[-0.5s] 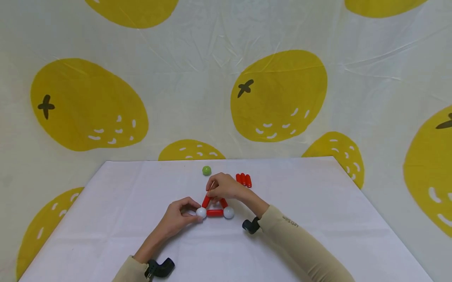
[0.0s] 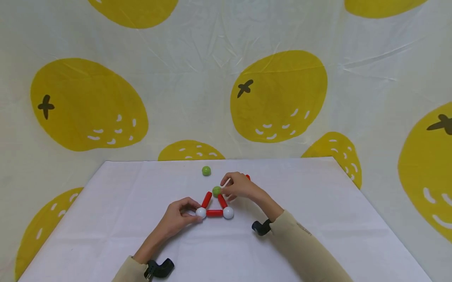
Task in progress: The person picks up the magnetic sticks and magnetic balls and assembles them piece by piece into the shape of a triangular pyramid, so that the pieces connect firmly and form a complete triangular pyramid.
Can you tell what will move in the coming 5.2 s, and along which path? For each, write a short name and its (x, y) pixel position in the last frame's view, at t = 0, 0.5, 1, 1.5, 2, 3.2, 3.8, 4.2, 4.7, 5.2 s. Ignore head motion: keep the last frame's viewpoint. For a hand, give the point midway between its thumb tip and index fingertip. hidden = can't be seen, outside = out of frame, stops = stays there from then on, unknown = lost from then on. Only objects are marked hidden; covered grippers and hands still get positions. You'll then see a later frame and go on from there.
right hand: (224, 190) (227, 198) (226, 198) (224, 197) (223, 196) (224, 197) (225, 197) (227, 195) (235, 183) (248, 171)

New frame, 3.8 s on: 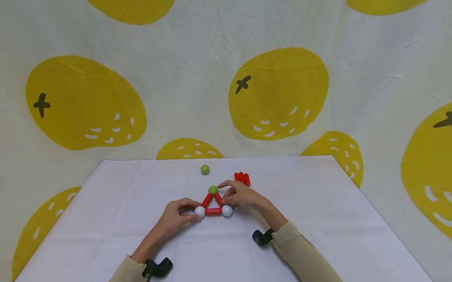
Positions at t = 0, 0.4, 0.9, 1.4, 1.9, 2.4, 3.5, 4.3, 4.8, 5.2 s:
red magnetic stick: (246, 179) (246, 179) (246, 179) (246, 179) (246, 179) (247, 181) (249, 181) (248, 181) (242, 182) (236, 185)
right hand: (224, 196) (226, 194) (234, 182) (247, 169) (250, 177) (250, 179) (251, 178) (251, 178) (245, 180) (239, 184)

